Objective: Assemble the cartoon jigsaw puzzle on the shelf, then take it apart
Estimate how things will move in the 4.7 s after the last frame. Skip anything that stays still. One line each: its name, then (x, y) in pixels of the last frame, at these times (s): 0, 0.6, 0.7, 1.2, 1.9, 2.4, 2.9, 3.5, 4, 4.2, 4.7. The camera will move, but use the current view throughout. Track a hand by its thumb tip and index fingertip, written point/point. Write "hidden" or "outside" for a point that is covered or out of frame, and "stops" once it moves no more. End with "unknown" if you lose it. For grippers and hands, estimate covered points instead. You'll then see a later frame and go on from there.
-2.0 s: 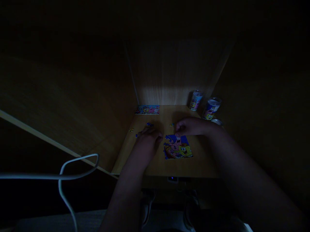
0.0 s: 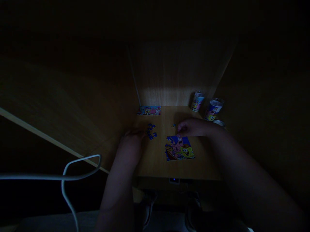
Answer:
small blue jigsaw piece: (146, 138) (149, 143) (150, 143) (156, 148) (159, 145) (166, 138) stops
small blue jigsaw piece: hidden hidden hidden hidden hidden hidden hidden hidden (143, 137) (144, 138) (151, 143)
left hand: (136, 142)/(147, 136) (147, 144)/(149, 146) (147, 144)/(150, 144) (151, 143)/(157, 142) (159, 147)/(161, 146) (165, 140)/(167, 138) (166, 141)/(167, 138) (155, 138)/(161, 133) (141, 139)/(144, 138) (143, 139)/(146, 139) (148, 143)/(153, 143)

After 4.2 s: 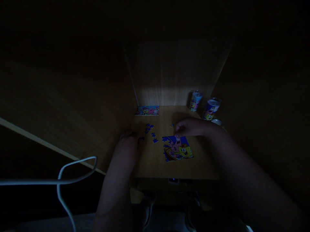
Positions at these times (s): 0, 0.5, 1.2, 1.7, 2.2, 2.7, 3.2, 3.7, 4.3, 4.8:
small blue jigsaw piece: (142, 139) (150, 144) hidden hidden hidden (154, 137) (155, 141) stops
left hand: (141, 139)/(145, 139) (146, 144)/(151, 144) (157, 142)/(159, 139) (160, 141)/(162, 139) (161, 142)/(164, 141) (139, 140)/(148, 135) (151, 141)/(153, 143) (153, 141)/(153, 143) (151, 138)/(155, 136) (154, 141)/(156, 139)

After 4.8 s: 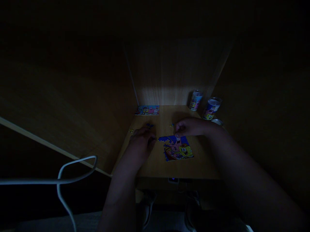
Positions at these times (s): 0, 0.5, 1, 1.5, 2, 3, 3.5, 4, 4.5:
left hand: (154, 140)/(156, 139) (154, 141)/(155, 140) (155, 142)/(156, 142) (155, 140)/(158, 140) (156, 140)/(160, 140) (147, 142)/(153, 140) (151, 141)/(152, 141) (152, 140)/(154, 139) (153, 140)/(157, 141)

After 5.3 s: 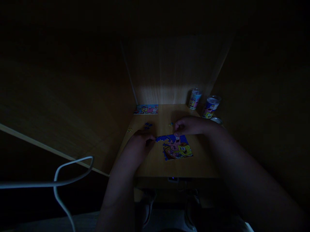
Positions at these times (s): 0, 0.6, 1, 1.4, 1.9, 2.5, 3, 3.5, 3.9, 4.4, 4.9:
left hand: (153, 141)/(157, 143) (154, 142)/(157, 143) (155, 139)/(158, 142) (157, 139)/(160, 140) (170, 150)/(165, 134) (173, 154)/(175, 138) (173, 152)/(175, 140) (140, 137)/(145, 127) (137, 139)/(141, 131) (137, 139)/(140, 133) (134, 138)/(136, 133)
right hand: (175, 137)/(177, 136) (175, 136)/(177, 136) (175, 137)/(177, 136) (175, 136)/(177, 135) (176, 121)/(176, 122) (190, 113)/(189, 113) unknown

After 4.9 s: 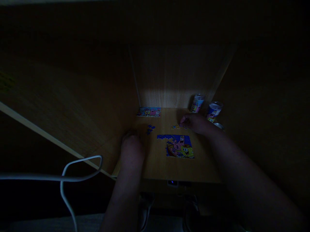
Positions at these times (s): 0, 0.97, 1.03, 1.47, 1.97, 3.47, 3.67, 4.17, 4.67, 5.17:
small blue jigsaw piece: hidden hidden hidden hidden (149, 136) (149, 136) (149, 136) (156, 143) (158, 141) (158, 141)
left hand: (138, 139)/(139, 134) (140, 141)/(150, 133) (139, 141)/(149, 133) (140, 140)/(149, 133) (141, 140)/(149, 137) (134, 143)/(141, 136) (138, 140)/(141, 139) (157, 146)/(158, 144) (157, 144)/(160, 142) (159, 143)/(158, 142)
right hand: (182, 125)/(181, 125) (183, 112)/(187, 118) (185, 110)/(189, 117) (175, 118)/(187, 132) (218, 148)/(222, 163) (196, 148)/(198, 154) (196, 147)/(199, 155) (194, 149)/(193, 151) (189, 154)/(186, 156) (188, 155)/(186, 157)

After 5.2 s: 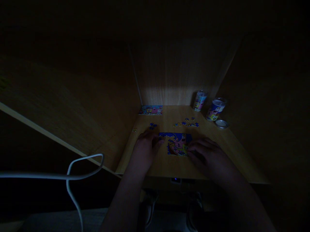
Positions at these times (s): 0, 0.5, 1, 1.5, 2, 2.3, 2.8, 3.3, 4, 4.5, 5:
left hand: (161, 141)/(160, 140) (161, 141)/(159, 140) (160, 139)/(159, 142) (158, 139)/(158, 140) (156, 139)/(156, 139) (152, 141)/(160, 137) (160, 143)/(161, 143) (161, 142)/(162, 141) (161, 143)/(164, 142) (161, 139)/(162, 138) (160, 138)/(161, 138)

